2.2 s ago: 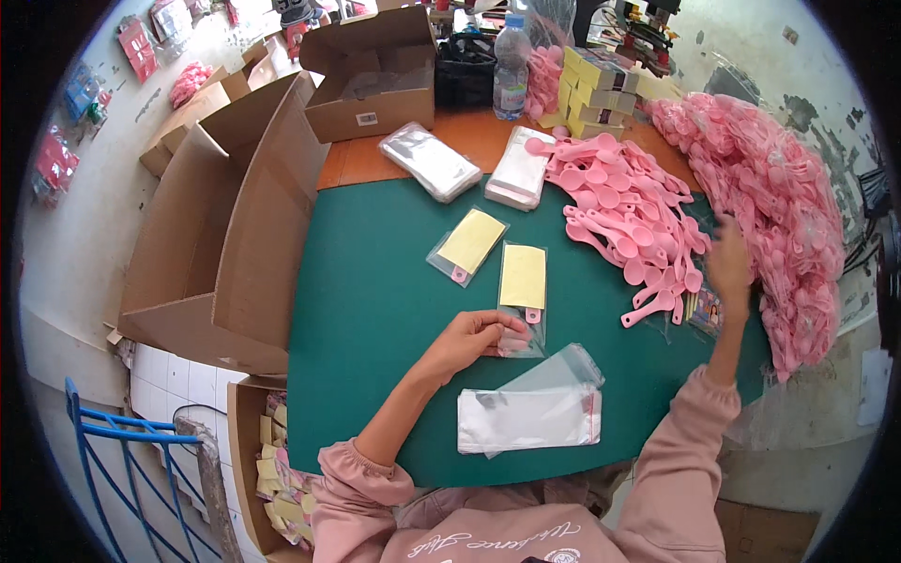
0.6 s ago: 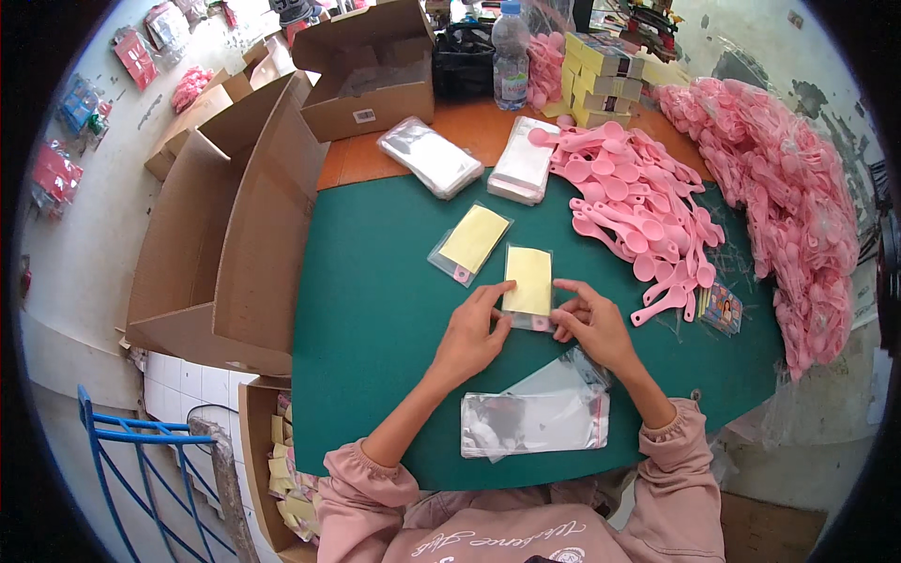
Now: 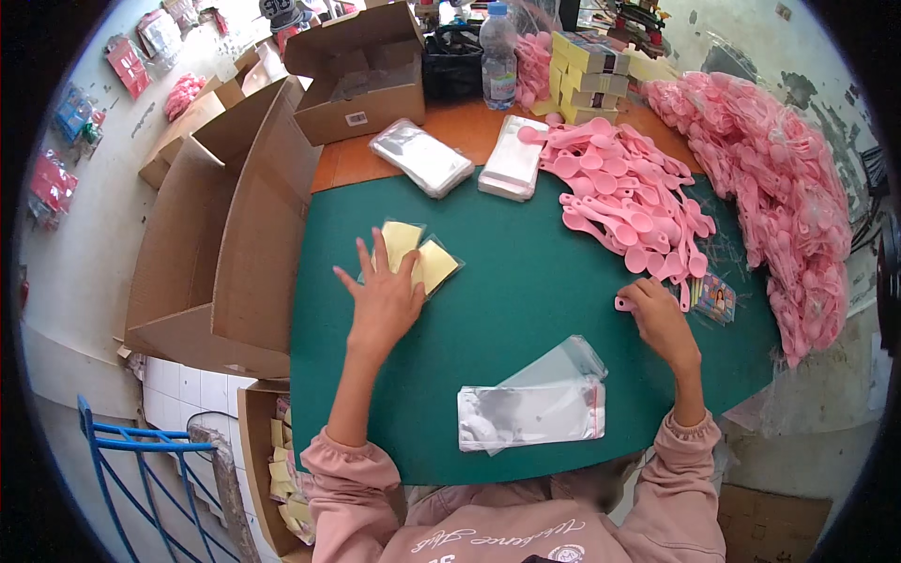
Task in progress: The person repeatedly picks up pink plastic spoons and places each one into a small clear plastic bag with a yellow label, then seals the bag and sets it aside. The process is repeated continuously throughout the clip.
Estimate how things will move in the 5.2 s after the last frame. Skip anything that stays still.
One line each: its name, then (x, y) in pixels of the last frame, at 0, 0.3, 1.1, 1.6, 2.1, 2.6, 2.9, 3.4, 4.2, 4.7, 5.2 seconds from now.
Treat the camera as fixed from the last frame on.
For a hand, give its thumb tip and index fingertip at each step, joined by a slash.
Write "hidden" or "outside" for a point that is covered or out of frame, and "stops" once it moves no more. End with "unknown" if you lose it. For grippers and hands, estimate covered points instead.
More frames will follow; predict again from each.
clear packet with yellow card and pink spoon: (398, 242) (379, 257) stops
clear packet with yellow card and pink spoon: (429, 269) (413, 279) stops
clear plastic bag: (552, 370) (562, 362) (530, 343) (528, 348) (534, 345) (537, 334) (523, 345) (524, 332) (528, 356) (544, 334) (557, 274)
pink plastic spoon: (629, 300) (628, 295) (588, 323) (576, 299) (563, 318) (546, 328) (505, 368) (495, 361) (502, 371) (535, 343) (543, 274)
picture card with yellow back: hidden hidden hidden hidden hidden hidden hidden (719, 298) (557, 343) (537, 327) (547, 262)
left hand: (427, 281)/(417, 253) (551, 358)/(547, 332) (529, 333)/(531, 327) (530, 333)/(531, 325) (539, 328)/(544, 315) (536, 320)/(554, 334) (534, 309)/(556, 321) (522, 304)/(544, 317) (544, 325)/(555, 325) (513, 346)/(524, 304) (502, 308)/(487, 263)
right hand: (636, 309)/(623, 293) (623, 290)/(615, 268) (602, 293)/(605, 284) (617, 275)/(616, 266) (590, 287)/(592, 273) (601, 285)/(583, 287) (605, 328)/(554, 323) (732, 292)/(740, 294) (581, 323)/(585, 311) (561, 324)/(565, 316) (562, 280)/(560, 265)

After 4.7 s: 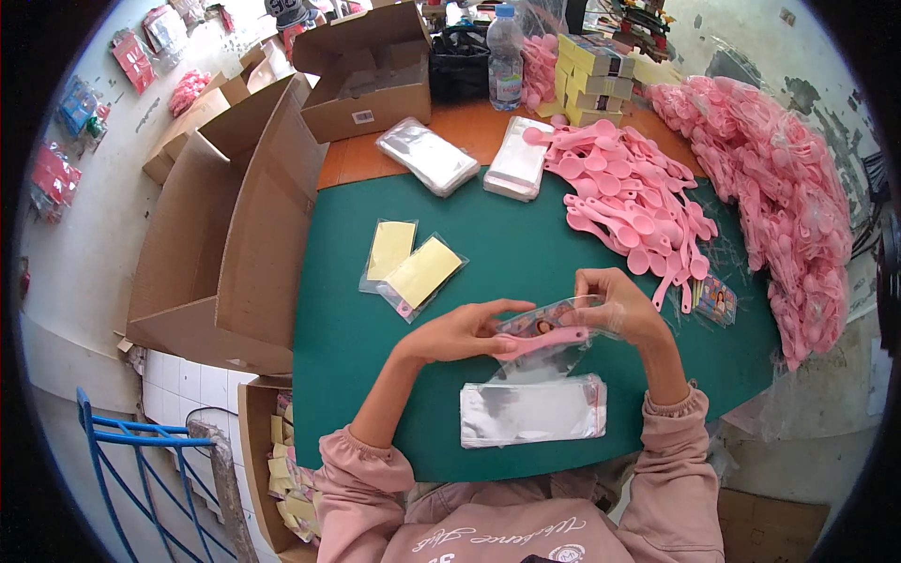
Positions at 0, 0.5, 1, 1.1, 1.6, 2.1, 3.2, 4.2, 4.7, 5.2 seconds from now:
clear plastic bag: (549, 331) (563, 273) (523, 276) (522, 277) (522, 278) (527, 271) (528, 278) (526, 284) (440, 264) (409, 239)
pink plastic spoon: (541, 341) (549, 273) hidden hidden hidden hidden hidden hidden hidden hidden
picture card with yellow back: (542, 325) (553, 262) (523, 264) (522, 265) (522, 267) (527, 259) (528, 271) (526, 277) (441, 256) (412, 234)
left hand: (518, 343)/(530, 303) (508, 306)/(494, 261) (508, 318)/(497, 280) (508, 320)/(496, 278) (509, 318)/(497, 277) (522, 321)/(532, 297) (509, 323)/(501, 319) (512, 307)/(493, 285) (436, 275)/(428, 248) (441, 290)/(425, 255)
right hand: (566, 323)/(570, 315) (568, 279)/(566, 265) (517, 347)/(522, 328) (514, 350)/(519, 331) (522, 356)/(528, 346) (728, 238)/(729, 219) (547, 310)/(550, 314) (550, 314)/(548, 291) (555, 314)/(547, 302) (623, 273)/(619, 266)

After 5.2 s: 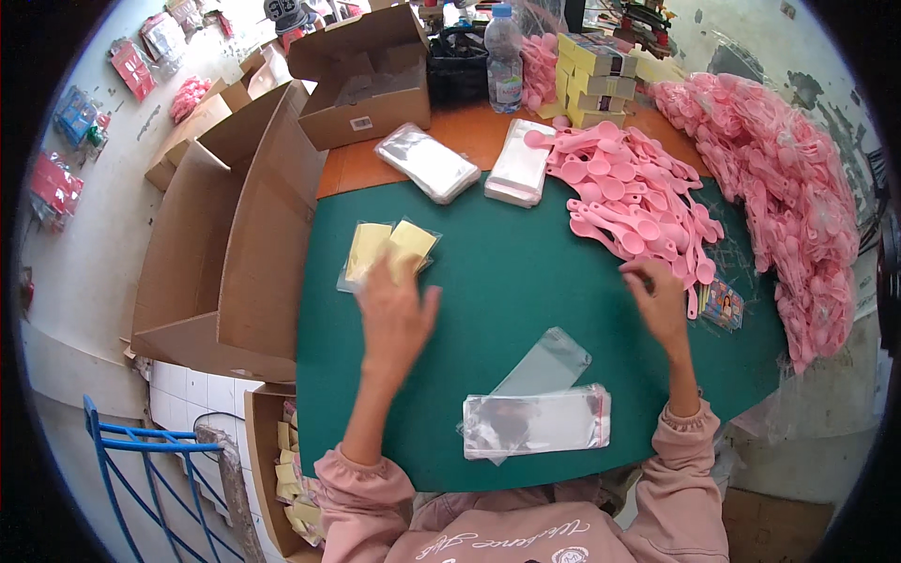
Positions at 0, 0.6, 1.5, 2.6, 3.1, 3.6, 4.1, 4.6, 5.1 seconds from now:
clear plastic bag: (542, 369) (550, 376) (530, 367) (537, 354) (516, 360) (510, 346) stops
pink plastic spoon: hidden (602, 230) (590, 325) (551, 340) (504, 379) (490, 365) stops
picture card with yellow back: hidden hidden hidden hidden hidden (726, 303) (661, 252) (594, 270) (576, 307)
left hand: (442, 300)/(424, 265) (538, 367)/(545, 339) (528, 349)/(527, 335) (538, 331)/(548, 323) (535, 315)/(550, 328) (519, 300)/(538, 316) (526, 300)/(542, 315) (523, 295)/(537, 316) (530, 298)/(540, 318)
right hand: (627, 280)/(623, 273) (610, 239)/(612, 227) (587, 321)/(586, 321) (571, 311)/(575, 291) (581, 335)/(560, 325) (743, 302)/(750, 301) (686, 255)/(688, 252) (610, 270)/(616, 266) (599, 291)/(606, 285)

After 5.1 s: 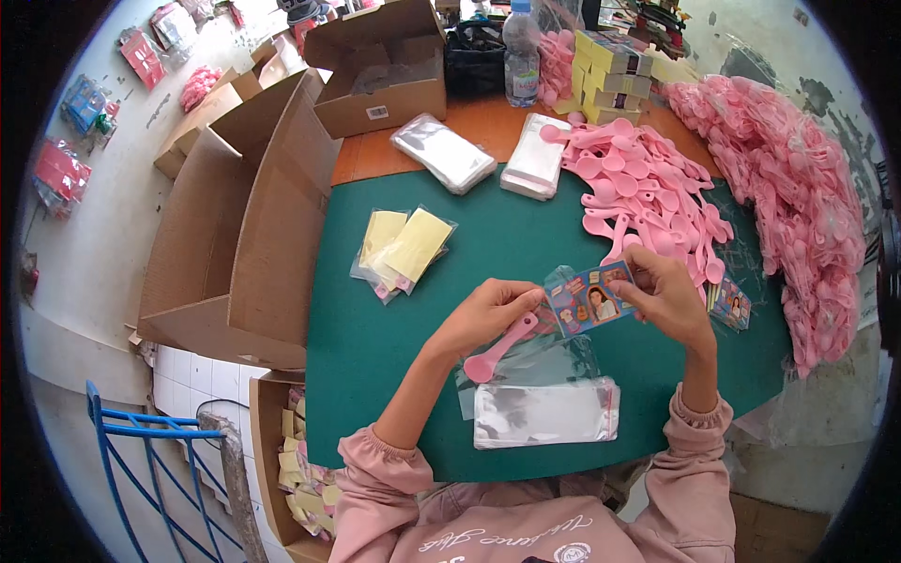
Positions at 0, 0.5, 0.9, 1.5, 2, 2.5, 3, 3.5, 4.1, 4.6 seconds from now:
clear plastic bag: (524, 327) (542, 346) (550, 313) (527, 264) (526, 269) (536, 271) (527, 278) (526, 280) (518, 287) (457, 265)
pink plastic spoon: (500, 349) (511, 361) (536, 330) hidden hidden hidden hidden hidden hidden hidden
picture card with yellow back: (590, 298) (552, 338) (546, 308) (523, 249) (523, 258) (533, 258) (526, 268) (524, 275) (518, 282) (459, 260)
left hand: (545, 289)/(554, 309) (542, 310)/(544, 277) (509, 318)/(518, 285) (509, 313)/(504, 283) (513, 311)/(512, 286) (520, 310)/(537, 311) (506, 310)/(521, 311) (513, 319)/(510, 312) (504, 321)/(504, 296) (548, 355)/(547, 331)
right hand: (613, 283)/(620, 279) (565, 324)/(574, 311) (580, 308)/(582, 296) (539, 337)/(534, 314) (526, 338)/(529, 328) (758, 218)/(758, 209) (555, 323)/(554, 309) (554, 311)/(556, 311) (556, 307)/(555, 289) (613, 229)/(625, 209)

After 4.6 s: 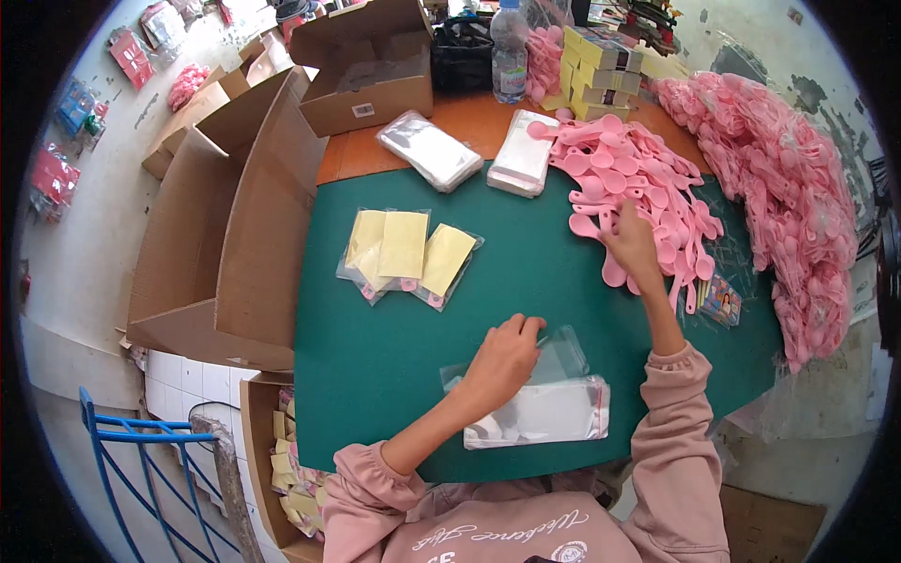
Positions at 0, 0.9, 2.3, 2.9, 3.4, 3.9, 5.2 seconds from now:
clear plastic bag: (542, 358) (526, 345) (521, 323) (525, 353) (547, 319) (526, 264) (526, 266)
pink plastic spoon: (615, 253) (549, 313) (488, 350) (498, 364) (532, 331) hidden hidden
picture card with yellow back: hidden (720, 305) (623, 268) (536, 350) (537, 317) (523, 247) (525, 254)
left hand: (538, 355)/(536, 331) (532, 308)/(542, 307) (528, 293)/(544, 307) (551, 320)/(553, 306) (505, 336)/(518, 292) (507, 299)/(502, 275) (518, 321)/(507, 289)
right hand: (604, 228)/(616, 209) (575, 279)/(582, 265) (644, 263)/(647, 256) (551, 325)/(565, 314) (570, 315)/(581, 310) (546, 319)/(539, 287) (530, 338)/(532, 330)

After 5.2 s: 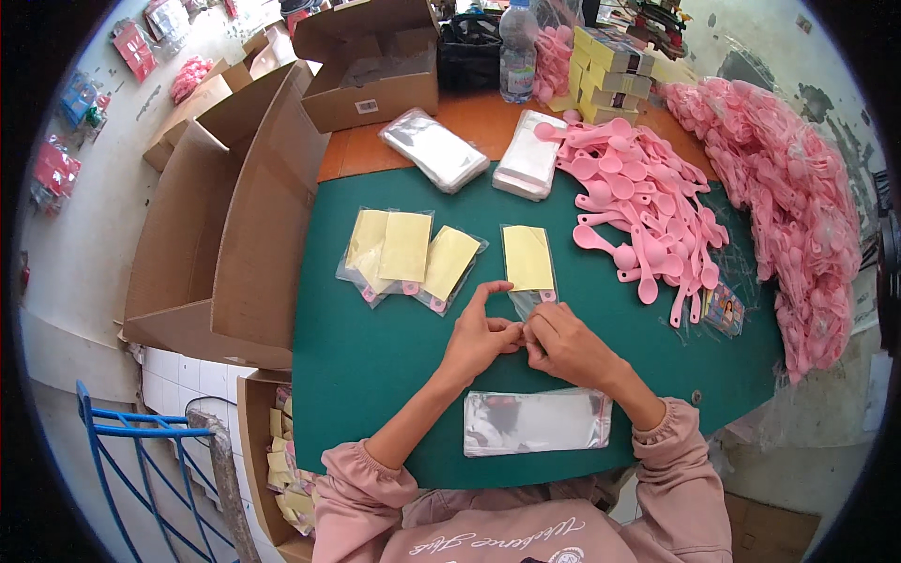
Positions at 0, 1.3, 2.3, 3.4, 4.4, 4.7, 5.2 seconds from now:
clear plastic bag: (529, 270) (531, 284) (530, 287) (469, 260) stops
picture card with yellow back: (528, 258) (529, 268) (530, 280) (470, 256) stops
clear plastic bag: (536, 422) (536, 422) (536, 422) (549, 403) (530, 336) (541, 337) (522, 316)
pink plastic spoon: hidden hidden hidden (625, 291) (589, 295) (565, 318) (498, 353)
left hand: (519, 325)/(509, 292) (506, 325)/(509, 296) (517, 319)/(508, 311) (553, 381)/(550, 371) (541, 320)/(536, 299) (547, 321)/(553, 324) (530, 297)/(547, 305)
right hand: (532, 343)/(534, 335) (551, 324)/(558, 309) (553, 310)/(558, 304) (632, 309)/(623, 296) (615, 276)/(635, 257) (588, 294)/(604, 279) (722, 275)/(722, 271)

